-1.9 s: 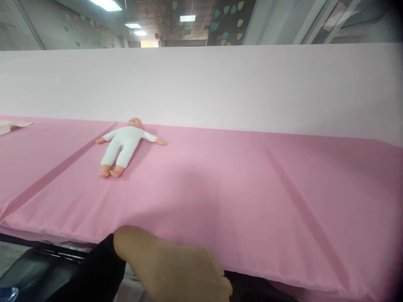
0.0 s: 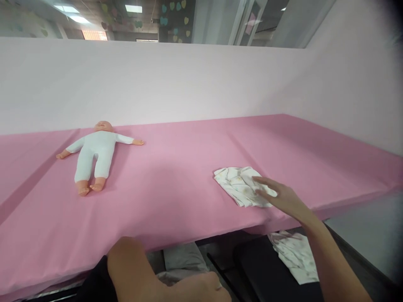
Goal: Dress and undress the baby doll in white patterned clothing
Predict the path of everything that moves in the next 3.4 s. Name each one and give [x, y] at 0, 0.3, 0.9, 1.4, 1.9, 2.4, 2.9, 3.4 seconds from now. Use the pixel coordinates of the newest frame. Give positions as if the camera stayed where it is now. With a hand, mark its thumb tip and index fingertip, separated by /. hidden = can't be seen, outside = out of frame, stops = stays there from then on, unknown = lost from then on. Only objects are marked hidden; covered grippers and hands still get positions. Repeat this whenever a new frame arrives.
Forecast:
white patterned baby shirt: [241, 184] [240, 184] [168, 144] [149, 146] [159, 146] [153, 153] [160, 159] [154, 156]
right hand: [253, 190]/[249, 179] [254, 178]/[252, 181] [181, 115]/[176, 117] [156, 124]/[152, 120] [158, 129]/[160, 123] [166, 126]/[171, 125] [160, 130]/[163, 126] [176, 143]/[172, 145]

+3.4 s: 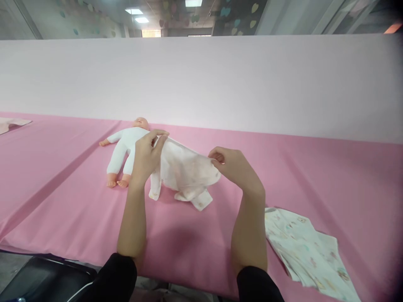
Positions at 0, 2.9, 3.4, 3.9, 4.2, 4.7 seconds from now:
white patterned baby shirt: [184, 171] [186, 165] stops
left hand: [165, 137]/[170, 137] [158, 156]/[158, 149] [162, 149]/[163, 147] [157, 143]/[156, 142] [128, 142]/[123, 140] [126, 143]/[124, 144]
right hand: [215, 161]/[208, 162] [209, 153]/[209, 153] [208, 152]/[205, 151] [206, 151]/[203, 150] [176, 143]/[173, 143] [136, 141]/[136, 143]

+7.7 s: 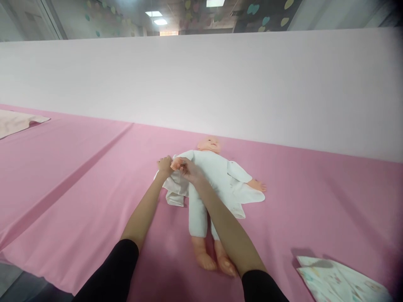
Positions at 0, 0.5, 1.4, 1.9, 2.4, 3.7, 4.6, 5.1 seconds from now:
baby doll with white body: [210, 174] [210, 175] [211, 175] [204, 176] [201, 180] [203, 183] hidden hidden
white patterned baby shirt: [179, 185] [177, 186] [177, 179] [176, 171] [191, 174] [189, 171] stops
left hand: [177, 165]/[170, 162] [172, 173]/[167, 167] [174, 159]/[175, 150] [187, 148]/[188, 142] [218, 156]/[220, 148] [242, 165]/[248, 154] unknown
right hand: [180, 158]/[181, 160] [177, 161]/[179, 161] [226, 154]/[227, 152] [227, 157]/[224, 161] [222, 158]/[218, 159] [228, 168]/[228, 169] [255, 167]/[253, 160] [254, 167]/[249, 161]

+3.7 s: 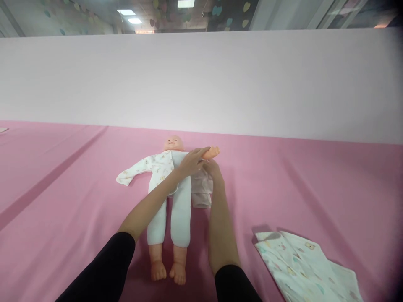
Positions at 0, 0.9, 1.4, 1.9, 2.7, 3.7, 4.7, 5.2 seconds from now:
white patterned baby shirt: [164, 170] [162, 169] [162, 169] [161, 169] [172, 175] [164, 169] stops
right hand: [199, 162]/[199, 164] [219, 159]/[217, 153] [217, 159]/[214, 154] [202, 160]/[201, 154] [206, 170]/[205, 168] [195, 162]/[194, 163] unknown

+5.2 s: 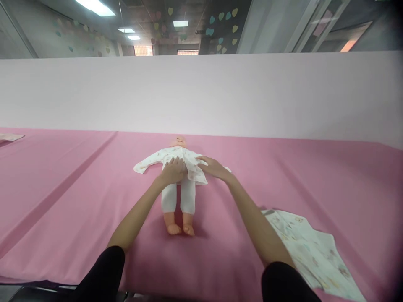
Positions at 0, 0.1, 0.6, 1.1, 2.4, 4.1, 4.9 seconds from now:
white patterned baby pants: [312, 250] [312, 250] [274, 245] [228, 235] [314, 164] [241, 280] [240, 254]
left hand: [187, 171]/[184, 162] [193, 186]/[192, 175] [226, 234]/[229, 214] [260, 277]/[262, 230] [303, 163]/[262, 152] [217, 287]/[229, 276] [228, 239]/[234, 238]
right hand: [199, 165]/[195, 159] [221, 178]/[219, 173] [255, 216]/[252, 217] [258, 246]/[251, 224] unknown

